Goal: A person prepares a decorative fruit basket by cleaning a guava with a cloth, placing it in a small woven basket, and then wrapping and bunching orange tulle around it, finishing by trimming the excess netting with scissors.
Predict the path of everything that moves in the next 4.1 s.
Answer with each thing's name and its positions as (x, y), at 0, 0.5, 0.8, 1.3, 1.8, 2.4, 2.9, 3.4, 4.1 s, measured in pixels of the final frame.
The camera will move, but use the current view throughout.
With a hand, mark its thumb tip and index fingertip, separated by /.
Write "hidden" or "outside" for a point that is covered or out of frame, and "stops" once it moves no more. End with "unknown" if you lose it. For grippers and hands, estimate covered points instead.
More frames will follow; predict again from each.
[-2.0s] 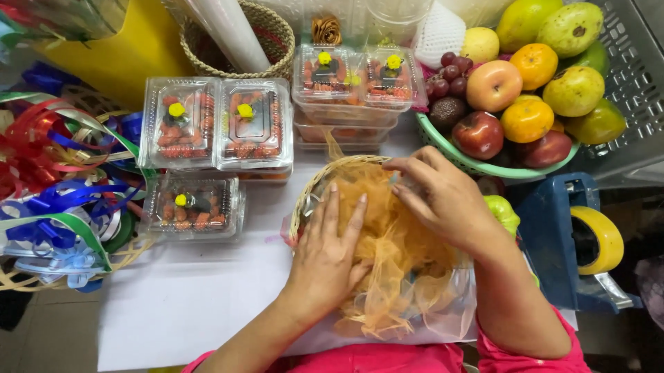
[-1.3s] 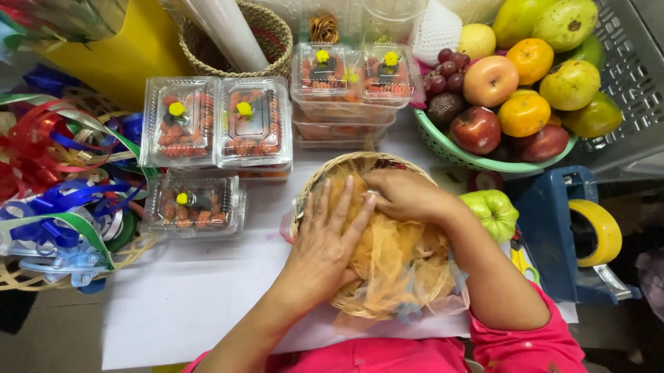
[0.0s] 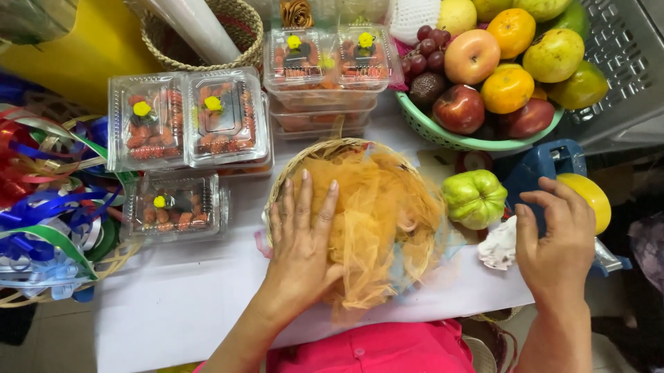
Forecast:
orange tulle netting: (368, 223) (368, 215) (375, 212) (368, 212) (360, 210) (367, 223) (375, 220) (359, 222) (357, 222)
left hand: (347, 268)/(334, 186) (369, 263)/(341, 182) (340, 263)/(312, 186) (332, 251)/(330, 220) (314, 224)/(324, 206) (331, 251)/(324, 201) (356, 258)/(363, 210) (356, 245)/(367, 220) (351, 227)/(336, 162)
right hand: (523, 207)/(526, 198) (405, 233)/(389, 220) (465, 217)/(454, 207) (445, 226)/(442, 204) (393, 234)/(387, 228) (429, 274)/(406, 248) (440, 240)/(420, 208) (384, 196)/(369, 164) (373, 188)/(363, 164)

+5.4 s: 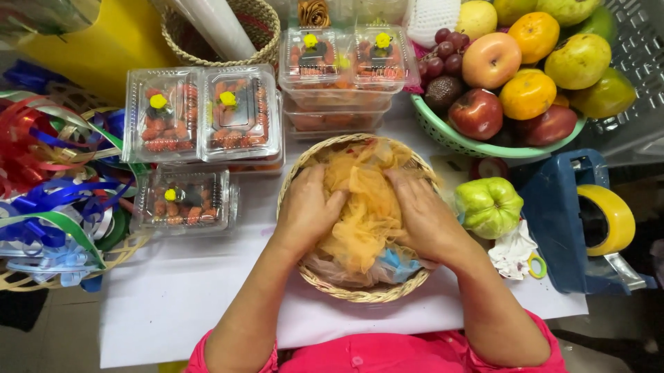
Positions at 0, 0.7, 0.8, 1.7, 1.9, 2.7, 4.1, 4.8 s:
left hand: (341, 192)/(328, 168) (353, 198)/(324, 157) (350, 194)/(321, 160) (349, 201)/(362, 170) (354, 218)/(364, 170) (364, 265)/(377, 179) (356, 254)/(372, 175) (357, 255)/(369, 169)
right hand: (391, 240)/(386, 170) (359, 240)/(362, 162) (358, 237)/(361, 161) (390, 250)/(384, 185) (396, 283)/(372, 232) (402, 252)/(385, 223) (425, 242)/(436, 225) (423, 237)/(434, 205)

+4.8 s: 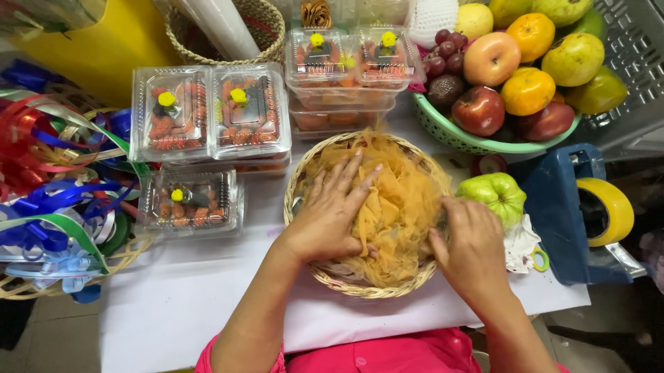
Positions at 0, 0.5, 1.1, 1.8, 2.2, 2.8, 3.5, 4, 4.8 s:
orange tulle netting: (384, 209) (378, 212) (375, 212) (376, 213) (375, 212) (370, 213) (369, 215) (361, 217) (364, 213)
left hand: (368, 252)/(378, 165) (354, 247)/(380, 165) (367, 251)/(376, 166) (365, 247)/(371, 160) (354, 246)/(374, 172) (352, 244)/(366, 174) (352, 217)/(346, 151) (326, 250)/(306, 219) (309, 225)/(307, 200)
right hand: (431, 232)/(442, 200) (387, 218)/(410, 176) (407, 201)/(422, 178) (420, 204)/(416, 191) (424, 191)/(423, 185) (363, 178)/(366, 146) (357, 213)/(354, 157) (365, 219)/(359, 161) (365, 217)/(367, 157)

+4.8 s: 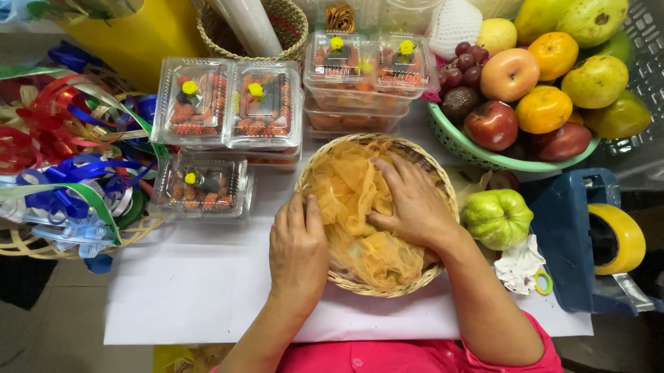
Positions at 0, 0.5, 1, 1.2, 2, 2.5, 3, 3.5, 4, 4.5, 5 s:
orange tulle netting: (365, 214) (368, 216) (368, 214) (372, 216) (376, 216) (385, 212) (381, 211) (380, 208) (381, 209) (379, 208) (374, 211)
left hand: (310, 221)/(311, 196) (329, 223)/(320, 172) (338, 216)/(338, 179) (369, 202)/(365, 158) (379, 216)/(367, 161) (383, 212)/(366, 159) (388, 218)/(373, 159) (388, 219)/(374, 164) (384, 218)/(372, 162) (385, 217)/(371, 160) (376, 210)/(365, 155)
right hand: (367, 219)/(374, 161) (367, 219)/(374, 160) (368, 222)/(370, 165) (365, 222)/(371, 163) (369, 187)/(368, 151) (457, 203)/(453, 186) (430, 198)/(426, 181) (402, 261)/(403, 245) (404, 257)/(401, 246) (396, 280)/(377, 275) (371, 244)/(377, 179)

